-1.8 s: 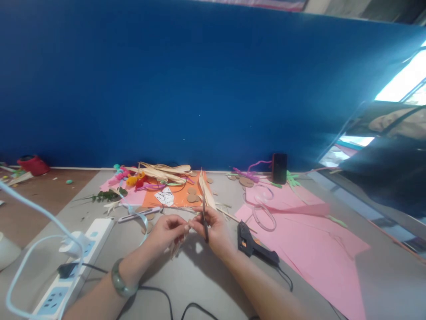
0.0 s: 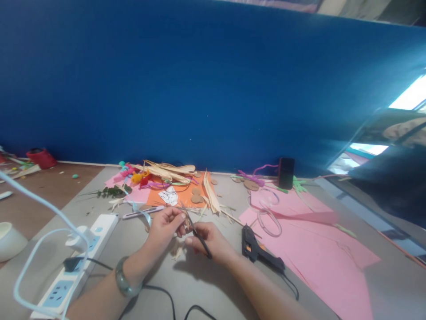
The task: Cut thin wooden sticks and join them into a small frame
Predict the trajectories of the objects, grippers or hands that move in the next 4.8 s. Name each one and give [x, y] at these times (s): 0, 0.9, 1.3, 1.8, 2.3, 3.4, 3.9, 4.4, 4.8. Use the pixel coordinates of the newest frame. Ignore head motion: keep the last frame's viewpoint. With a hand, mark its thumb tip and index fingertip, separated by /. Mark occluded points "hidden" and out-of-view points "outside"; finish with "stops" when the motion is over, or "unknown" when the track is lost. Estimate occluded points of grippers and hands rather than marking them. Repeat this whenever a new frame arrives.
black-handled scissors: [197, 233] [196, 232] [196, 233] [196, 233] [202, 226] [209, 222] [208, 222] [209, 221] [201, 231]
small corn husk piece: [186, 220] [185, 220] [185, 220] [186, 221] [187, 220] [193, 227] [193, 226] [192, 225] [185, 216]
left hand: [187, 213]/[184, 218] [185, 213]/[182, 219] [185, 213]/[182, 219] [186, 213]/[183, 219] [187, 213]/[183, 217] [193, 227]/[189, 227] [194, 223]/[190, 226] [192, 221]/[188, 226] [186, 214]/[185, 218]
right hand: [184, 243]/[184, 239] [183, 243]/[183, 238] [183, 244]/[184, 239] [184, 241]/[183, 239] [189, 230]/[190, 225] [194, 226]/[198, 212] [194, 226]/[197, 212] [194, 225]/[197, 213] [191, 243]/[190, 232]

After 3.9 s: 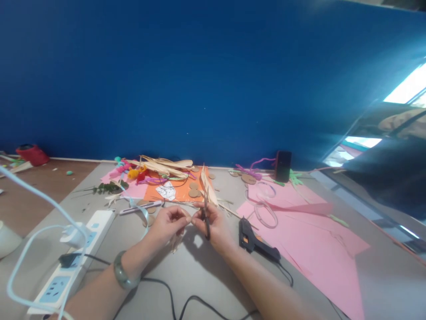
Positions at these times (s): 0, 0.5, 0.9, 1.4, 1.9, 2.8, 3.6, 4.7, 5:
black-handled scissors: [206, 215] [206, 214] [199, 224] [197, 225] [197, 225] [197, 225] [208, 211] stops
small corn husk piece: [190, 220] [190, 219] [183, 209] [182, 209] [182, 209] [182, 210] [188, 216] [194, 212] [191, 214]
left hand: [191, 217]/[187, 220] [189, 214]/[186, 220] [184, 208]/[182, 212] [182, 209]/[182, 214] [184, 208]/[181, 215] [184, 207]/[182, 214] [187, 210]/[188, 220] [173, 212]/[174, 215] [187, 212]/[184, 217]
right hand: [191, 219]/[195, 206] [191, 218]/[195, 206] [188, 236]/[188, 226] [187, 239]/[186, 231] [187, 237]/[186, 232] [187, 239]/[187, 232] [194, 217]/[196, 208] [195, 216]/[199, 205] [195, 214]/[199, 204]

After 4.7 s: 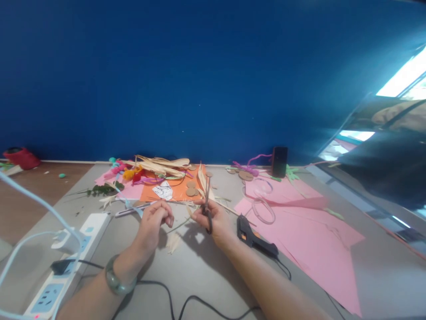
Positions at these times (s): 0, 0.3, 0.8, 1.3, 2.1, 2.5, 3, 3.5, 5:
black-handled scissors: [207, 208] [207, 209] [204, 213] [193, 223] [191, 227] [192, 226] [192, 227] [195, 216] [203, 213]
small corn husk piece: [190, 212] [188, 214] [186, 216] [181, 210] [177, 209] [177, 209] [175, 208] [176, 209] [188, 219]
left hand: [169, 212]/[170, 215] [183, 212]/[181, 217] [184, 211]/[182, 218] [178, 207]/[176, 211] [176, 207]/[174, 212] [176, 209]/[173, 214] [176, 209]/[173, 214] [178, 208]/[176, 215] [188, 216]/[186, 217]
right hand: [192, 215]/[196, 204] [192, 214]/[196, 203] [189, 217]/[192, 207] [182, 230]/[182, 222] [179, 239]/[178, 231] [181, 238]/[178, 234] [181, 237]/[179, 234] [184, 223]/[185, 220] [188, 219]/[192, 207]

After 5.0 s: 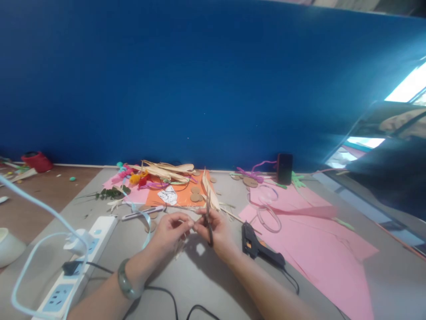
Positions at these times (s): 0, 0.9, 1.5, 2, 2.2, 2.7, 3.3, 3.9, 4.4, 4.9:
black-handled scissors: [208, 220] [207, 221] [208, 220] [197, 232] [196, 232] [196, 232] [196, 233] [198, 228] [195, 231] [195, 232]
small corn husk piece: [193, 225] [191, 224] [190, 222] [183, 213] stops
left hand: [193, 222]/[191, 223] [189, 217]/[188, 224] [189, 217]/[185, 222] [185, 213]/[184, 217] [184, 212]/[183, 217] stops
right hand: [194, 225]/[197, 213] [193, 225]/[197, 212] [193, 224]/[196, 214] [184, 243]/[184, 233] [184, 246]/[184, 235] [184, 243]/[183, 236] [184, 241]/[184, 237] [186, 238]/[187, 228] [184, 244]/[184, 236] [184, 243]/[183, 236]

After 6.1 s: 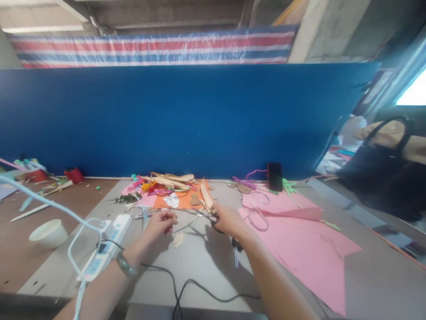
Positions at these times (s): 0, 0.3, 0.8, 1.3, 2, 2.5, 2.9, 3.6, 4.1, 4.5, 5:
black-handled scissors: [208, 215] [207, 236] [202, 236] [206, 230] [201, 237] [204, 221] [211, 214] [219, 205] stops
small corn husk piece: [176, 219] [177, 238] [177, 240] [178, 239] [178, 241] [178, 241] [178, 241] [179, 240] [184, 240] [183, 242] [189, 239]
thin wooden stick with pink tip: [225, 216] [225, 216] [225, 216] [225, 216] [225, 216] [225, 216] [225, 216] [222, 216] [224, 213] [229, 209] [234, 233]
left hand: [179, 220]/[176, 220] [176, 240]/[176, 238] [176, 246]/[176, 248] [177, 246]/[178, 246] [166, 237]/[166, 249] [164, 237]/[164, 239] [173, 234]/[170, 244] [175, 243]/[175, 238] [183, 239]/[181, 240] [180, 242]/[180, 243] [184, 239]/[186, 241]
right hand: [215, 225]/[210, 212] [218, 233]/[210, 218] [217, 228]/[214, 217] [220, 228]/[218, 221] [216, 240]/[213, 229] [218, 222]/[215, 212] unknown

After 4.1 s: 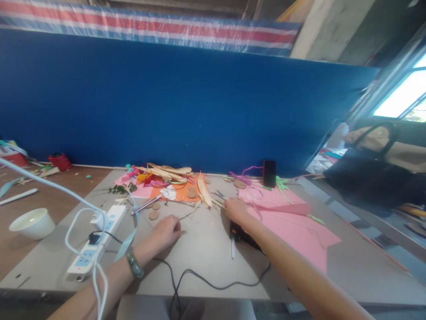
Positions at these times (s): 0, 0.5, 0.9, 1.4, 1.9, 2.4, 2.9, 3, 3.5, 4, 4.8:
small corn husk piece: [182, 232] [181, 234] [189, 231] stops
thin wooden stick with pink tip: [221, 206] [227, 203] [232, 226] [200, 219] [216, 201] [204, 229] [205, 225] [216, 211] [217, 228] [231, 217] [210, 209]
left hand: [181, 231]/[178, 232] [178, 234]/[177, 235] [182, 231]/[183, 233] [184, 228]/[186, 231] [181, 223]/[184, 225] [207, 224]/[209, 235] [206, 224]/[202, 230] [195, 213]/[196, 210] [215, 229]/[210, 202] [221, 245]/[219, 213] [186, 228]/[186, 230]
right hand: [228, 208]/[227, 208] [236, 209]/[235, 206] [242, 232]/[242, 229] [207, 226]/[206, 225] [214, 194]/[202, 199] [200, 209]/[191, 198] [200, 208]/[189, 208] [210, 202]/[195, 200] [218, 207]/[204, 187] [228, 204]/[212, 187] [202, 205]/[194, 206]

